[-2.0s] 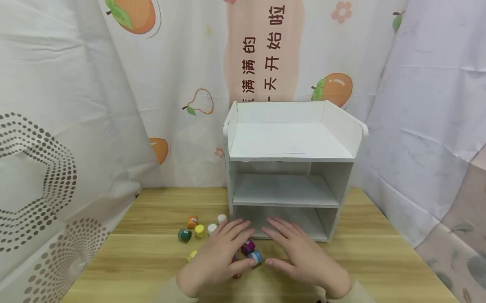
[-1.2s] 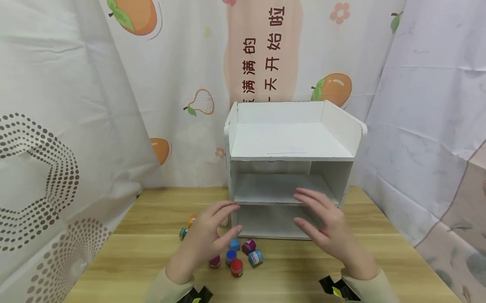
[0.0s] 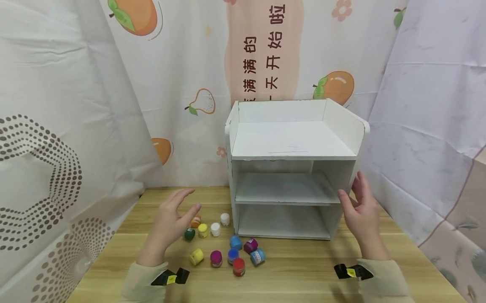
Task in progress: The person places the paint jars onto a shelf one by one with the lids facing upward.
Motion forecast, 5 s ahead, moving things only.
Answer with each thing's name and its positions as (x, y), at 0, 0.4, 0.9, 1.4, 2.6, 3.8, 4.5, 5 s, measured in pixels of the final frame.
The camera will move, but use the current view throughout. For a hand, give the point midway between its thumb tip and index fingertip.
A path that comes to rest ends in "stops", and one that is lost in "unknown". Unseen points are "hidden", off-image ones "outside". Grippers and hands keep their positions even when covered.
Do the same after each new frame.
left hand: (200, 199) (193, 197) (190, 204) (192, 223) (193, 234) (185, 237) (187, 232) (182, 222)
right hand: (355, 182) (349, 188) (348, 191) stops

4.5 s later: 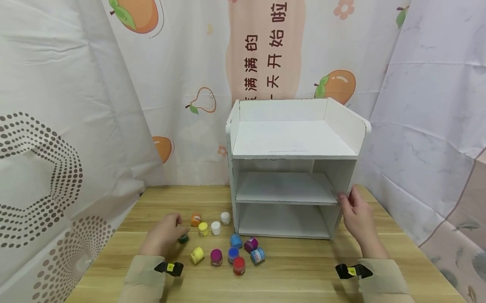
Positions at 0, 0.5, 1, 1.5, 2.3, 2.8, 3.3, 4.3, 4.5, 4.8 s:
dark green paint jar: (183, 237) (183, 236) (184, 237) (184, 238) (184, 234) (184, 235) (184, 235) (182, 230) (182, 224) (183, 222)
left hand: (187, 231) (183, 220) (185, 231) (185, 235) (190, 234) (189, 223) (188, 228) (189, 234) (190, 228) (191, 223)

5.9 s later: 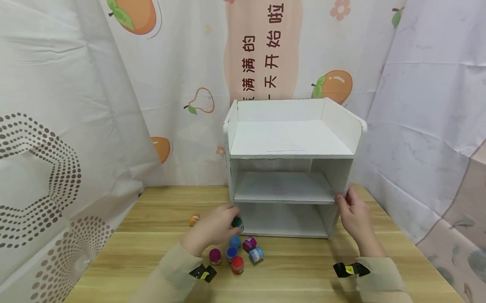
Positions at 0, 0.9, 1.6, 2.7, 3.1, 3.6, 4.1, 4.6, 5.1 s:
dark green paint jar: (238, 224) hidden hidden (253, 221) (249, 219) stops
left hand: (244, 227) (257, 224) (257, 214) (258, 228) (256, 227) (234, 225) (227, 225) (224, 241) (223, 251)

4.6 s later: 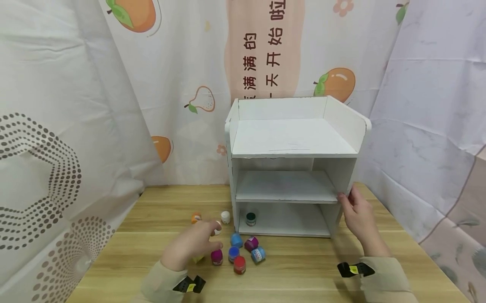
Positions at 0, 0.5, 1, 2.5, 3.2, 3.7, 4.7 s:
magenta paint jar: (217, 257) (217, 257) (217, 258) (218, 254) (219, 253) (219, 252) (216, 238)
left hand: (226, 241) (225, 251) (223, 258) (224, 249) (226, 256) (226, 257) (225, 240)

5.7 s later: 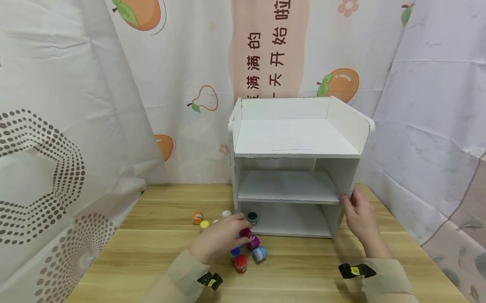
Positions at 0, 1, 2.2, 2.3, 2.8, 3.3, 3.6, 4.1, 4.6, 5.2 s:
magenta paint jar: (245, 234) (266, 221) (271, 217) stops
left hand: (255, 238) (273, 226) (275, 222) (275, 222) (275, 223) (275, 223) (276, 223) (281, 221) (273, 226) (256, 229)

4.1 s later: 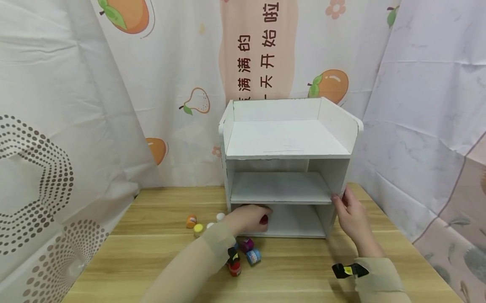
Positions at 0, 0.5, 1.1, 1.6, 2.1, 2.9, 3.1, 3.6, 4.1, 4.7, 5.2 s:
dark blue paint jar: hidden (229, 256) (229, 256) (229, 256) (229, 256) (229, 256) (229, 256) (229, 254) (218, 250) stops
left hand: (274, 222) (266, 228) (249, 231) (238, 231) (234, 232) (237, 254) (237, 257) (236, 259) (226, 252) (223, 244) (224, 250)

